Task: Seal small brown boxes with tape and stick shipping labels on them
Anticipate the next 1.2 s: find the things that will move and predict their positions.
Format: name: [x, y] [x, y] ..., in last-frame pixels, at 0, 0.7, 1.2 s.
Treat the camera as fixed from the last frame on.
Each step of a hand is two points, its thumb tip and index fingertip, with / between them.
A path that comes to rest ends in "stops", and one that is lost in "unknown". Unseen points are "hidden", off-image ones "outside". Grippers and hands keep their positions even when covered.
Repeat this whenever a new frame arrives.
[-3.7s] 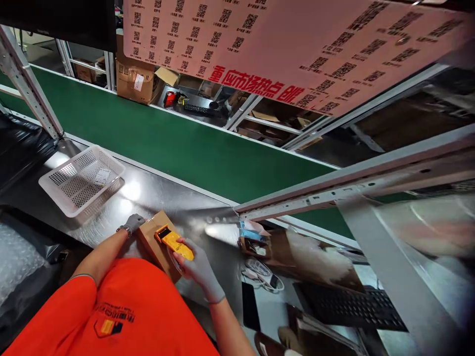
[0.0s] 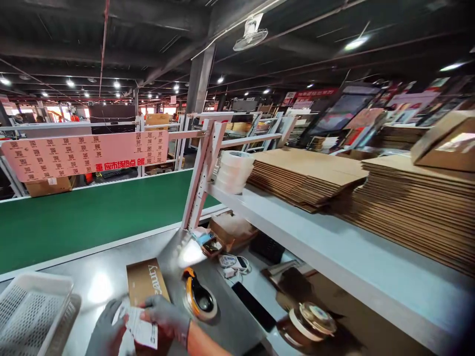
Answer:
white shipping label: [140, 327] [153, 312] [143, 305]
left hand: [128, 322]/[126, 314] [159, 318]/[156, 325] [151, 311]/[149, 318]
right hand: [139, 317]/[139, 312] [158, 315]/[155, 325] [159, 322]/[159, 335]

